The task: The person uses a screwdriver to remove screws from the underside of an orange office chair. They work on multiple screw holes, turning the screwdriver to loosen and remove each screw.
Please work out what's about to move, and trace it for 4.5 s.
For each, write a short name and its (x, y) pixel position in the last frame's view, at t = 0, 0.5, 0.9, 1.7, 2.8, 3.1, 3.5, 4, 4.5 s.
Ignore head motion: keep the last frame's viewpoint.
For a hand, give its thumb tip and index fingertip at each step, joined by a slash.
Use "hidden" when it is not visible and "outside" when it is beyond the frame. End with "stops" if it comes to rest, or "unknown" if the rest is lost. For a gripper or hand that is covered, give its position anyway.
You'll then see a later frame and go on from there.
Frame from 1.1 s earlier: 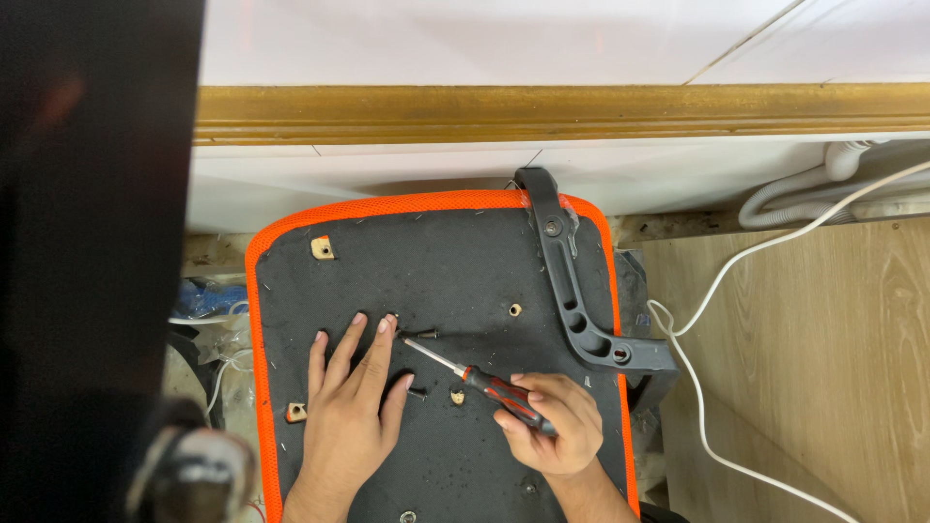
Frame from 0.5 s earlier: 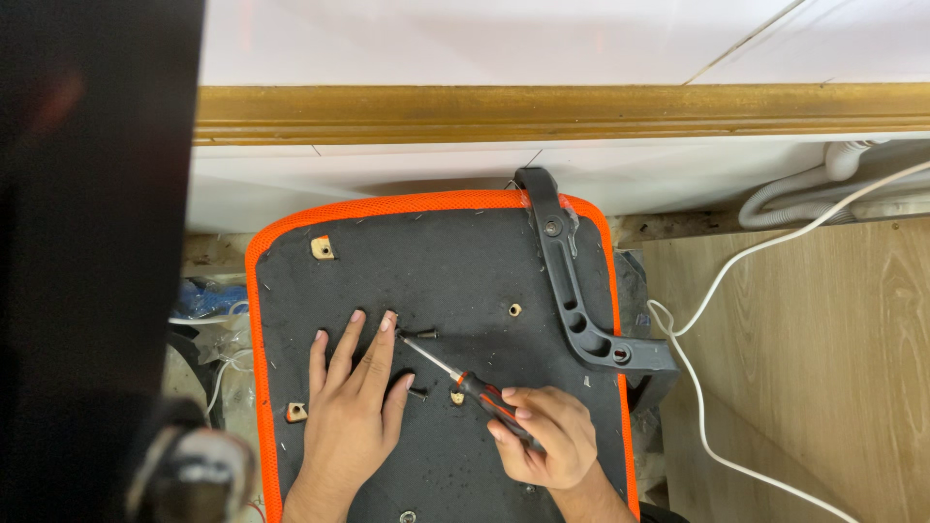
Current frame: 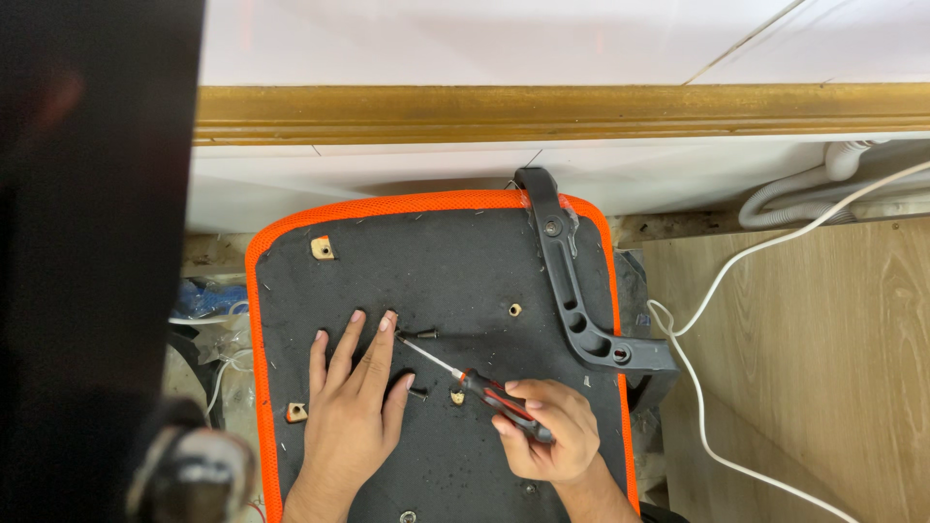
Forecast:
right hand: (495, 418)/(536, 398) (486, 425)/(524, 409) (491, 433)/(534, 404) (484, 430)/(525, 404) (475, 437)/(509, 419) (475, 439)/(503, 423) (482, 427)/(518, 414) (491, 423)/(528, 404) (488, 419)/(524, 407)

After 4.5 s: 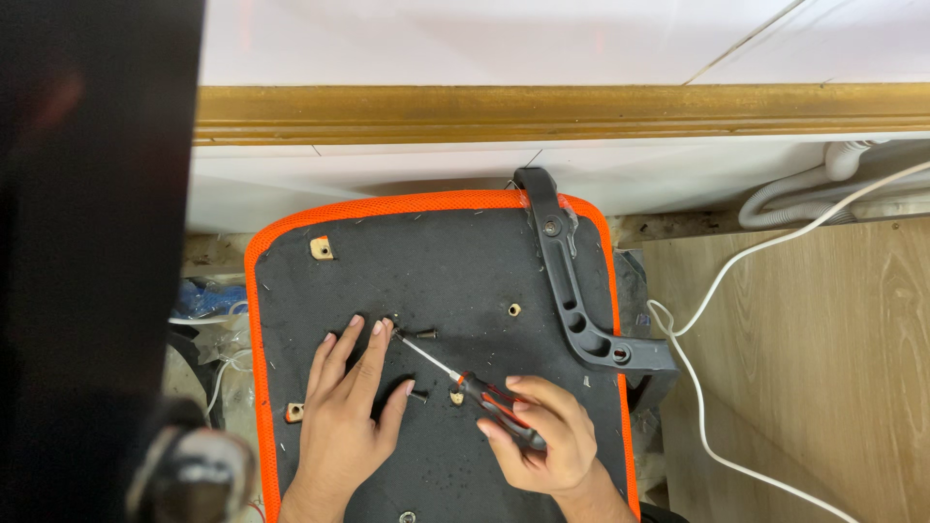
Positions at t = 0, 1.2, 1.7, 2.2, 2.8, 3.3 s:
right hand: (488, 419)/(524, 407) (487, 420)/(528, 402) (489, 410)/(525, 398) (491, 416)/(534, 391) (492, 403)/(522, 391) (493, 409)/(532, 390)

